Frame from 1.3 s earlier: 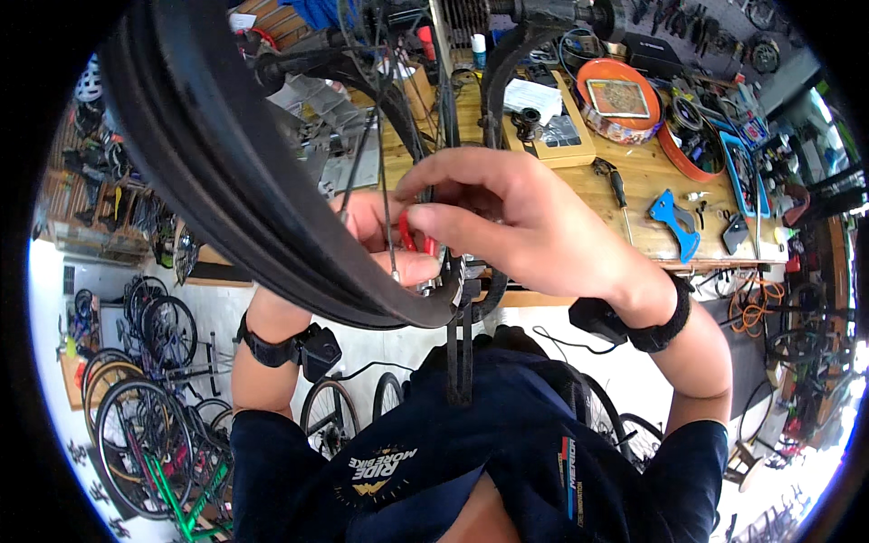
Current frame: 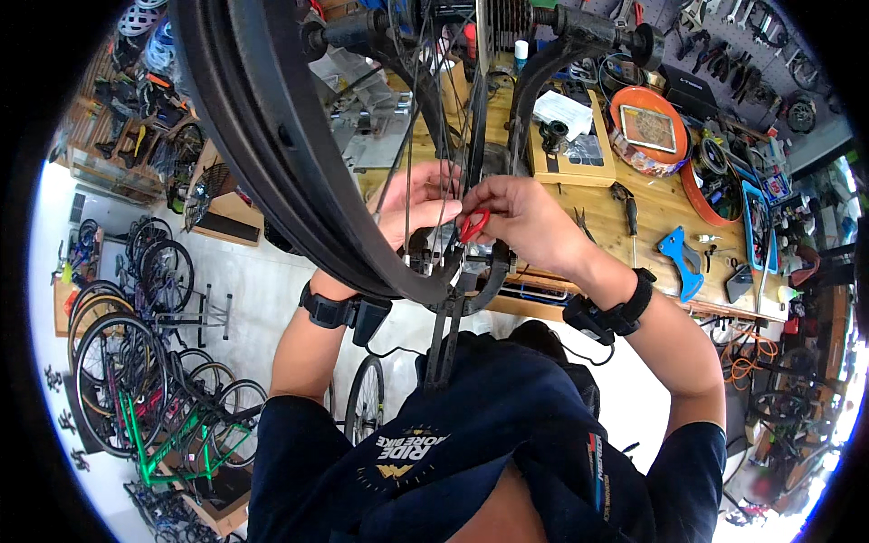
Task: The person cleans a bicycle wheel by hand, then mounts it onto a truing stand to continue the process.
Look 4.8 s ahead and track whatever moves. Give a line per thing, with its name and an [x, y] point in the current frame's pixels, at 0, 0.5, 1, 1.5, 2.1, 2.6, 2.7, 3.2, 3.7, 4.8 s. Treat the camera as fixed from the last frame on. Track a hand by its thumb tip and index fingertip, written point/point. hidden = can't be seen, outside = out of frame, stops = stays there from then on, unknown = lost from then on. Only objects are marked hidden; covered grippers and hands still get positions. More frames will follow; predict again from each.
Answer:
black bicycle wheel: [333, 156] [308, 178] [321, 165] [338, 142] [363, 133] [363, 129] [363, 129] [363, 126] [366, 120] [374, 127]
red spoke wrench: [472, 225] [456, 228] [462, 217] [463, 217] [460, 215] [459, 213] [460, 213] hidden hidden [462, 205]
right hand: [480, 225]/[465, 213] [457, 236]/[453, 232] [456, 208]/[457, 219] [457, 214]/[460, 215] [454, 225]/[463, 216] [448, 217]/[470, 213] [449, 215]/[473, 212] [444, 213]/[468, 207] [445, 208]/[470, 194] [436, 217]/[451, 181]

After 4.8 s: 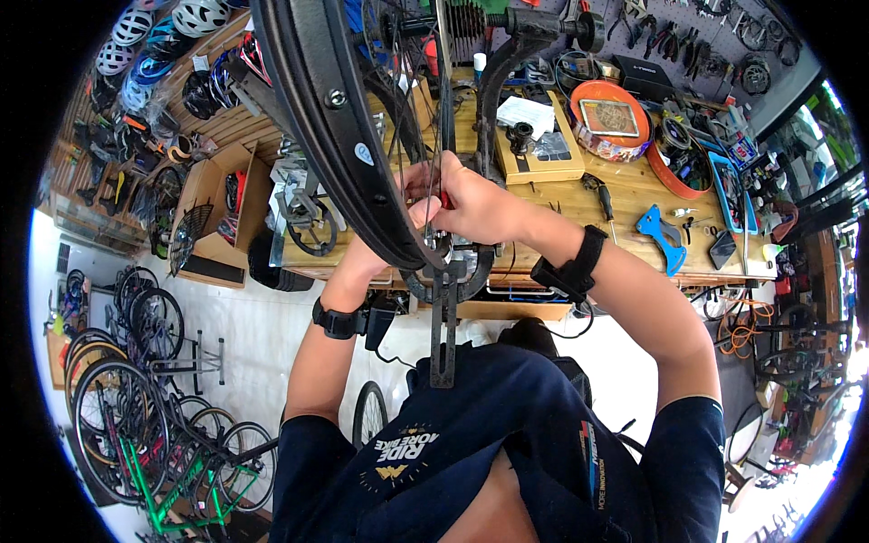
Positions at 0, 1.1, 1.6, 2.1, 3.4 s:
black bicycle wheel: [356, 136] [341, 138] [338, 138] [330, 145] [329, 147]
red spoke wrench: [444, 201] [442, 202] [416, 193] [439, 205] [470, 179]
left hand: [435, 202]/[430, 167] [434, 195]/[431, 166] [382, 154]/[415, 163] [438, 218]/[433, 169] [408, 161]/[422, 152]
right hand: [421, 215]/[431, 181] [426, 221]/[434, 222] [394, 197]/[403, 208] [433, 220]/[437, 217] [475, 184]/[463, 168]

